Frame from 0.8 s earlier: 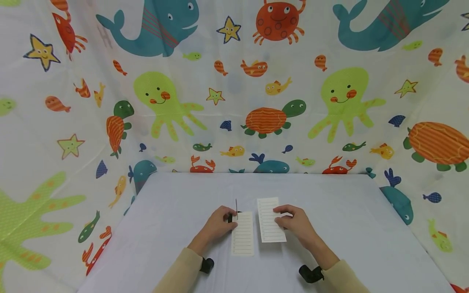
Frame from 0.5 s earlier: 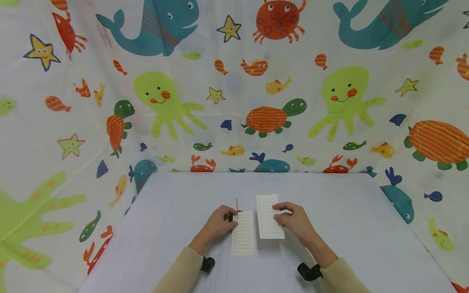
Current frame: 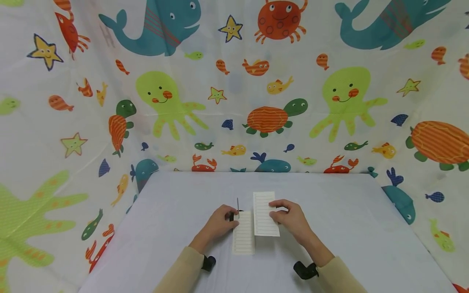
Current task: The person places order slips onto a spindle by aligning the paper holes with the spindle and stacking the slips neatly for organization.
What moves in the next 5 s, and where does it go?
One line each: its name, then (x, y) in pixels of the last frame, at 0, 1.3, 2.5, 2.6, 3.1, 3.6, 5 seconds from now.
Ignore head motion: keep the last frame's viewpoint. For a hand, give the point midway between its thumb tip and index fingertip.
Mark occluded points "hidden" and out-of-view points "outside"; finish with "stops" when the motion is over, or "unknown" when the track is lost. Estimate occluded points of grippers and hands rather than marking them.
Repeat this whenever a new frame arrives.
white lined order slip: (266, 214) (253, 209) (244, 212) (244, 211) (243, 211) (243, 211) (242, 226)
left hand: (234, 220) (228, 203) (232, 193) (231, 193) (231, 193) (231, 193) (231, 206)
right hand: (266, 210) (253, 207) (245, 209) (244, 209) (244, 209) (244, 209) (245, 227)

